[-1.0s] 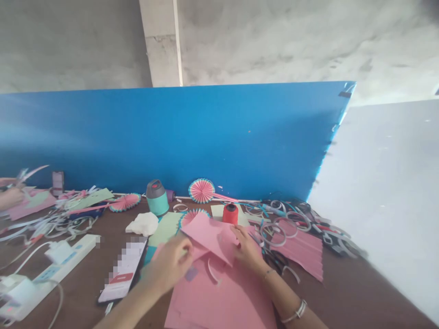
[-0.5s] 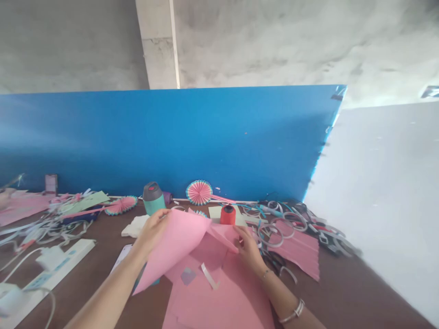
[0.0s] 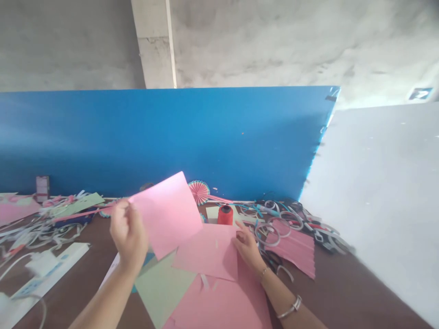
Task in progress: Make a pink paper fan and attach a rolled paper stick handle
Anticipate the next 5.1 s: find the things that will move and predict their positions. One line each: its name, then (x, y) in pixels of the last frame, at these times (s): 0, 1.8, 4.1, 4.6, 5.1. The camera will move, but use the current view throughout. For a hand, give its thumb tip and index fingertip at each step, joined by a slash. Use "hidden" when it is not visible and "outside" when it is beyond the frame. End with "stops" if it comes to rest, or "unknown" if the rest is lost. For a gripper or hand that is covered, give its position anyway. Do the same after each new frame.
small pink paper sheet: (209, 251) (211, 236) (205, 236) (205, 236) (199, 230)
small pink paper sheet: (167, 214) (209, 234) (203, 234) (204, 233) (198, 228)
long pink paper sheet: (219, 303) (219, 303) (219, 303) (219, 303) (216, 288)
left hand: (145, 212)/(144, 203) (193, 236)/(195, 238) (186, 239)/(186, 234) (186, 238)/(183, 231) unknown
right hand: (234, 239)/(234, 223) (233, 235)/(229, 236) (229, 294)/(223, 245) (236, 314)/(230, 310) (234, 322)/outside

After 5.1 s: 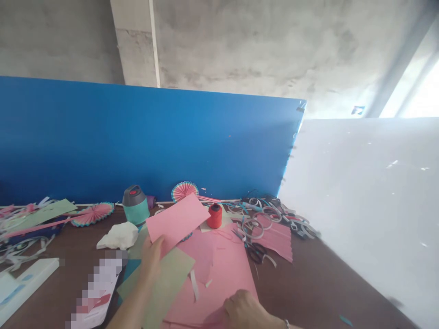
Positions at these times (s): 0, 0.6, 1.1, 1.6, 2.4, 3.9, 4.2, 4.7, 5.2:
small pink paper sheet: (188, 231) (180, 226) (192, 243) (190, 242) (186, 241) hidden hidden hidden hidden
small pink paper sheet: (187, 229) (180, 224) (191, 241) (189, 240) (186, 239) hidden hidden hidden hidden
long pink paper sheet: (216, 279) (212, 244) (243, 170) (206, 250) (211, 233) (206, 244) (209, 241) stops
right hand: (225, 315)/(229, 321) (240, 245)/(241, 252) (275, 174)/(272, 177) (215, 300)/(218, 297) (218, 208)/(219, 194) (214, 291)/(213, 281) (215, 284)/(216, 281) (222, 278)/(220, 282) (225, 266)/(236, 275)

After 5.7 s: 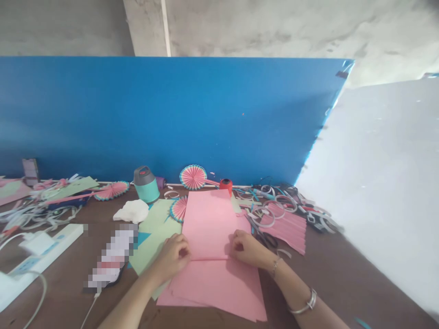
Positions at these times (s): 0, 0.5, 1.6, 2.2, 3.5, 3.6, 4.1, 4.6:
left hand: (188, 255)/(187, 260) (187, 255)/(188, 260) (181, 261)/(210, 257) (186, 260)/(210, 257) (191, 266)/(193, 270) (193, 266)/(195, 271) (191, 258)/(195, 265) (194, 250)/(196, 256)
right hand: (235, 252)/(241, 256) (236, 253)/(240, 256) (242, 256)/(248, 247) (216, 254)/(216, 236) (225, 258)/(226, 262) (224, 259)/(227, 265) (225, 253)/(225, 258) (226, 248)/(224, 253)

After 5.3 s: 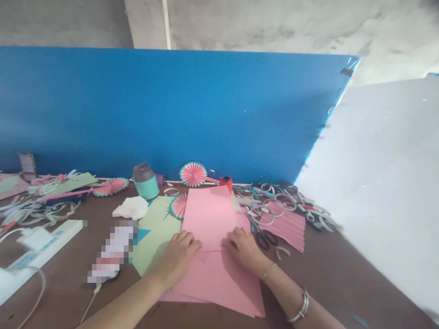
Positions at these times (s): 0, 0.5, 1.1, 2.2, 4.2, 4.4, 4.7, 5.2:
left hand: (193, 248)/(202, 250) (192, 250)/(211, 250) (193, 250)/(209, 249) (190, 249)/(195, 251) (194, 252)/(220, 254) (191, 251)/(218, 252) (191, 250)/(218, 252) (191, 251)/(213, 252)
right hand: (226, 241)/(231, 248) (230, 239)/(231, 245) (229, 244)/(220, 236) (236, 251)/(238, 255) (237, 250)/(242, 248) (237, 250)/(244, 251) (234, 247)/(237, 245) (224, 247)/(230, 225)

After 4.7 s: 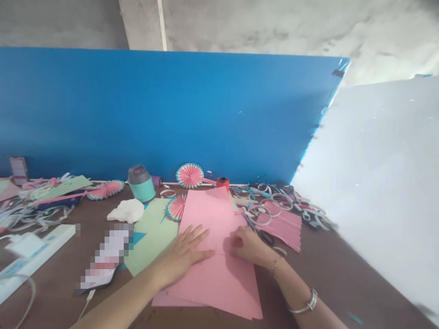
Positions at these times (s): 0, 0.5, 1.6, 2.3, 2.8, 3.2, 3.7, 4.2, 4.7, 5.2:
left hand: (188, 252)/(216, 254) (188, 253)/(211, 254) (156, 252)/(178, 251) (184, 253)/(187, 255) (182, 244)/(186, 248) (185, 245)/(190, 249) (194, 249)/(191, 255) (191, 248)/(192, 257) (190, 244)/(192, 252) (191, 254)/(201, 250)
right hand: (232, 248)/(234, 246) (221, 248)/(228, 226) (224, 251)/(226, 258) (227, 249)/(227, 253) (227, 242)/(228, 248) (228, 242)/(227, 246) (228, 249)/(228, 252) (226, 250)/(228, 254) (226, 241)/(229, 249) (222, 249)/(218, 249)

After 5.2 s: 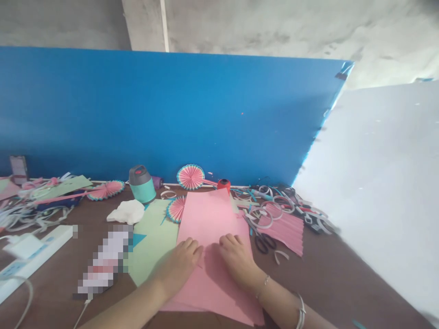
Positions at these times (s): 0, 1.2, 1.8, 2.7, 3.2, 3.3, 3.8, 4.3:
long pink paper sheet: (206, 222) (208, 223) (210, 222) (199, 210) (208, 211) (204, 211) (206, 208) (205, 205)
left hand: (191, 256)/(201, 253) (192, 274)/(193, 252) (188, 267)/(184, 250) (216, 220)/(219, 231) (189, 208)/(193, 207) (178, 204)/(183, 201) (210, 222)/(210, 224) (191, 217)/(188, 224)
right hand: (223, 252)/(219, 251) (233, 263)/(223, 259) (238, 256)/(234, 257) (233, 226)/(232, 232) (216, 238)/(220, 247) (214, 239)/(216, 246) (212, 232)/(214, 244) (266, 244)/(259, 237)

